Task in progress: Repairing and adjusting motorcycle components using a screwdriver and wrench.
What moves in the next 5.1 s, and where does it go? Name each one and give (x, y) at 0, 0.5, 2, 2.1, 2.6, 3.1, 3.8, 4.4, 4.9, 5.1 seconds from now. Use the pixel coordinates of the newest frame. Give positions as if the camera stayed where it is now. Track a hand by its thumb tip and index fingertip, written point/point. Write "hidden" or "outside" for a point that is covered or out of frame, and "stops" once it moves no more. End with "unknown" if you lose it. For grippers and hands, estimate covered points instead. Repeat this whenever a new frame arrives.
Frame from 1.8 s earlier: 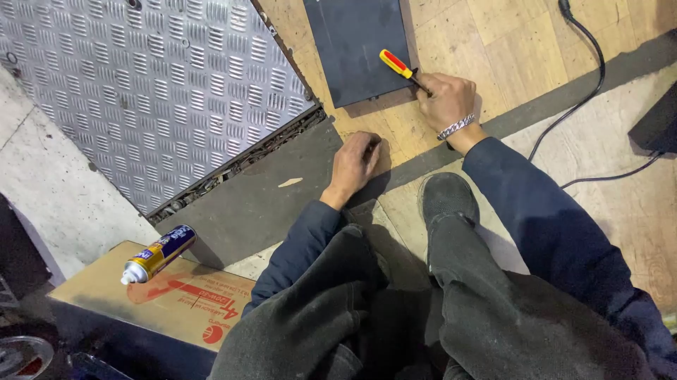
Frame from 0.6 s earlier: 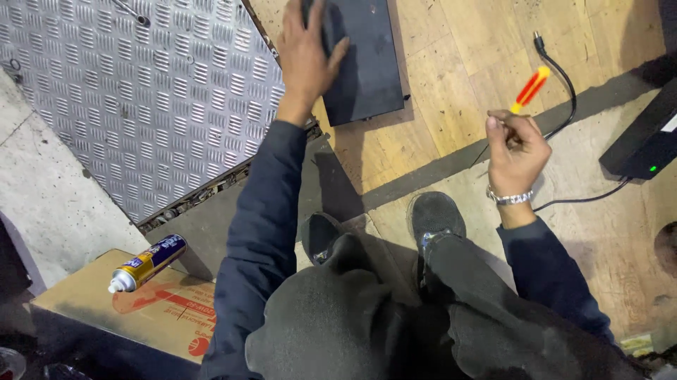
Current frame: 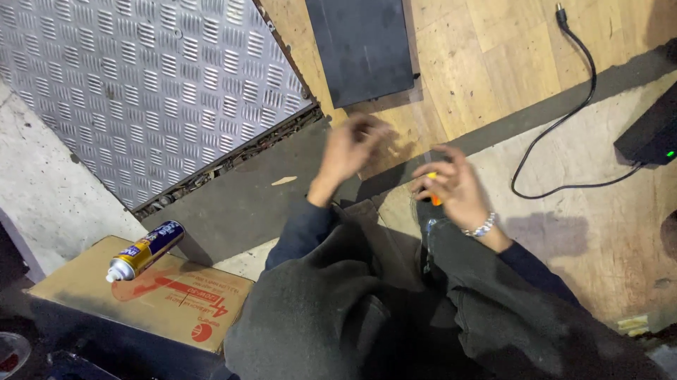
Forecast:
yellow and red screwdriver: (433, 177) (399, 163) (405, 161) (406, 160) (403, 160) (405, 161) (403, 164) (403, 184) (373, 171) (367, 167)
left hand: (387, 129)/(379, 126) (398, 135)/(398, 131) (401, 126)/(397, 129) (402, 125)/(401, 129) (403, 125)/(401, 125) (405, 127)/(399, 122) (395, 97)/(401, 100) (436, 110)/(433, 100) (363, 138)/(361, 136) (356, 132)/(354, 131)
right hand: (429, 177)/(437, 144) (407, 183)/(400, 169) (406, 160)/(400, 155) (408, 159)/(400, 154) (398, 160)/(403, 153) (399, 161)/(406, 153) (399, 164)/(404, 157) (401, 182)/(403, 180) (372, 166)/(368, 162) (367, 161)/(362, 156)

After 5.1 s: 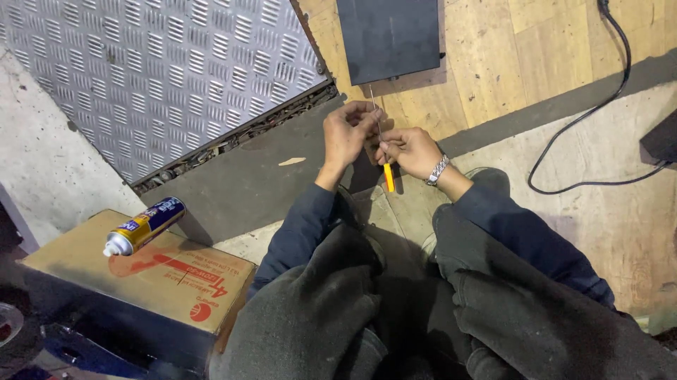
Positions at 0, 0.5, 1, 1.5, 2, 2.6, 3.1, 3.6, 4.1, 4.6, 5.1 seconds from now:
left hand: (377, 113)/(375, 112) (381, 111)/(376, 109) (384, 108)/(377, 109) (383, 104)/(378, 106) (383, 105)/(383, 106) (384, 112)/(380, 113) (386, 114)/(380, 109) (382, 111)/(381, 114) (382, 108)/(383, 109) stops
right hand: (384, 145)/(379, 139) (389, 141)/(380, 140) (381, 145)/(379, 141) (390, 180)/(378, 173) (389, 178)/(381, 161) (386, 144)/(384, 136) (383, 148)/(383, 139) (384, 149)/(388, 142) (385, 178)/(381, 164) (385, 181)/(391, 160) (393, 181)/(380, 169)

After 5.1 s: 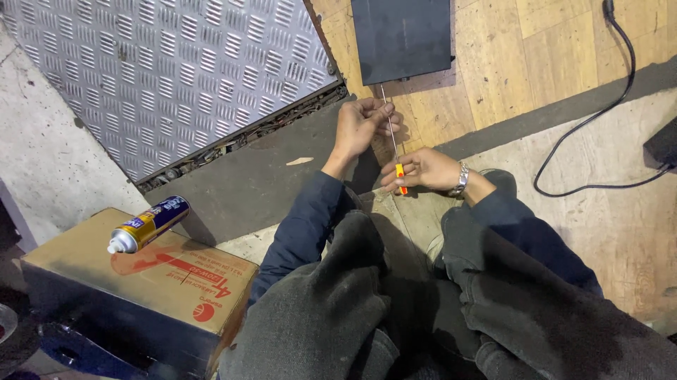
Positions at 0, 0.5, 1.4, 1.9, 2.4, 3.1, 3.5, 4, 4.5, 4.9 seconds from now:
yellow and red screwdriver: (396, 153) (396, 151) (392, 151) (392, 152) (386, 153) (385, 155) (407, 165) (478, 91) (454, 85) (428, 114)
dark grey rectangular metal case: (403, 38) (403, 38) (403, 38) (403, 38) (403, 38) (403, 38) (403, 38) (403, 38) (398, 18) (360, 20)
left hand: (393, 104)/(392, 108) (392, 104)/(388, 105) (387, 101)/(391, 100) (390, 102)/(396, 102) (390, 107)/(387, 100) (378, 90)/(381, 93) (434, 107)/(432, 101) (373, 75)/(356, 55) (371, 88)/(351, 65) (331, 78)/(307, 55)
right hand: (400, 182)/(386, 171) (398, 181)/(390, 163) (388, 183)/(396, 165) (391, 143)/(385, 136) (391, 140)/(390, 135) (387, 142)/(386, 136) (418, 155)/(418, 153) (488, 73)/(480, 72) (455, 72)/(451, 73) (434, 83)/(426, 88)

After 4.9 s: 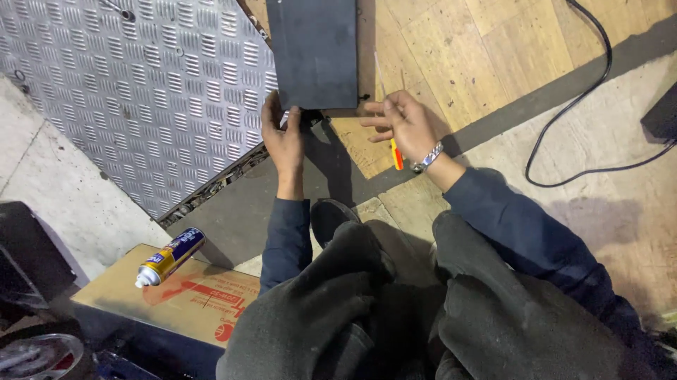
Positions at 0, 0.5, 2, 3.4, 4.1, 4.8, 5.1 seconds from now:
yellow and red screwdriver: (390, 129) (392, 131) (391, 150) (358, 158) (357, 159) stops
dark grey rectangular metal case: (314, 51) (305, 50) (269, 45) (315, 69) stops
left hand: (297, 108)/(272, 91) (289, 98)/(289, 102) (297, 71)/outside (337, 118)/(335, 111) (336, 116)/(334, 112) (341, 116)/(336, 114) (335, 115)/(340, 113)
right hand: (390, 99)/(384, 104) (392, 103)/(386, 111) (382, 135)/(373, 132) (355, 139)/(348, 139) (363, 180)/(349, 169) (354, 187)/(364, 167) (355, 156)/(346, 153)

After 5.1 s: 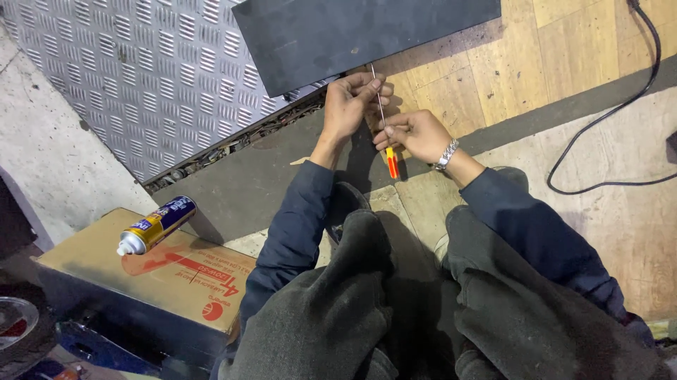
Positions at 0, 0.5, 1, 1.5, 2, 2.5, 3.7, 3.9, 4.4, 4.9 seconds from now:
yellow and red screwdriver: (386, 136) (387, 136) (386, 137) (392, 136) (392, 136) (394, 149) (488, 106) (491, 104) (494, 104) (496, 98)
left hand: (378, 80)/(382, 79) (382, 86)/(381, 85) (388, 92)/(381, 90) (382, 87)/(393, 88) (381, 90)/(384, 83) (369, 72)/(375, 71) (488, 60)/(485, 58) (491, 58)/(486, 56) (494, 52)/(489, 53) (488, 52)/(489, 52)
right hand: (389, 130)/(379, 125) (386, 135)/(387, 125) (381, 133)/(386, 126) (390, 129)/(386, 126) (386, 126)/(385, 123) (391, 146)/(394, 144) (488, 94)/(477, 94) (490, 90)/(477, 91) (499, 143)/(489, 138) (504, 95)/(492, 94)

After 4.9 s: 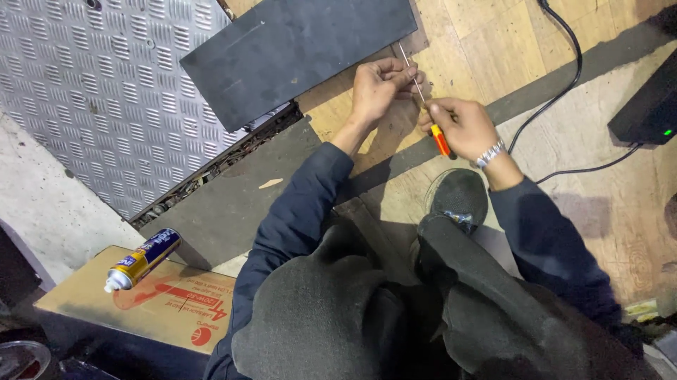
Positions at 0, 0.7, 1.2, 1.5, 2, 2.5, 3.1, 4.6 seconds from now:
yellow and red screwdriver: (428, 112) (427, 113) (426, 111) (427, 110) (434, 109) (432, 110) (428, 111) outside
dark grey rectangular metal case: (298, 51) (298, 51) (298, 51) (298, 51) (298, 51) (298, 51) (298, 51) (301, 31)
left hand: (412, 72)/(414, 72) (413, 68)/(410, 74) (407, 66)/(417, 61) (362, 20)/outside (365, 14)/outside (365, 12)/outside (392, 65)/(390, 58) (270, 90)/(284, 94)
right hand: (433, 109)/(426, 108) (422, 106)/(418, 110) (422, 104)/(427, 104) (423, 103)/(415, 99) (429, 98)/(433, 97) (424, 90)/(420, 91) (416, 89)/(415, 93) outside

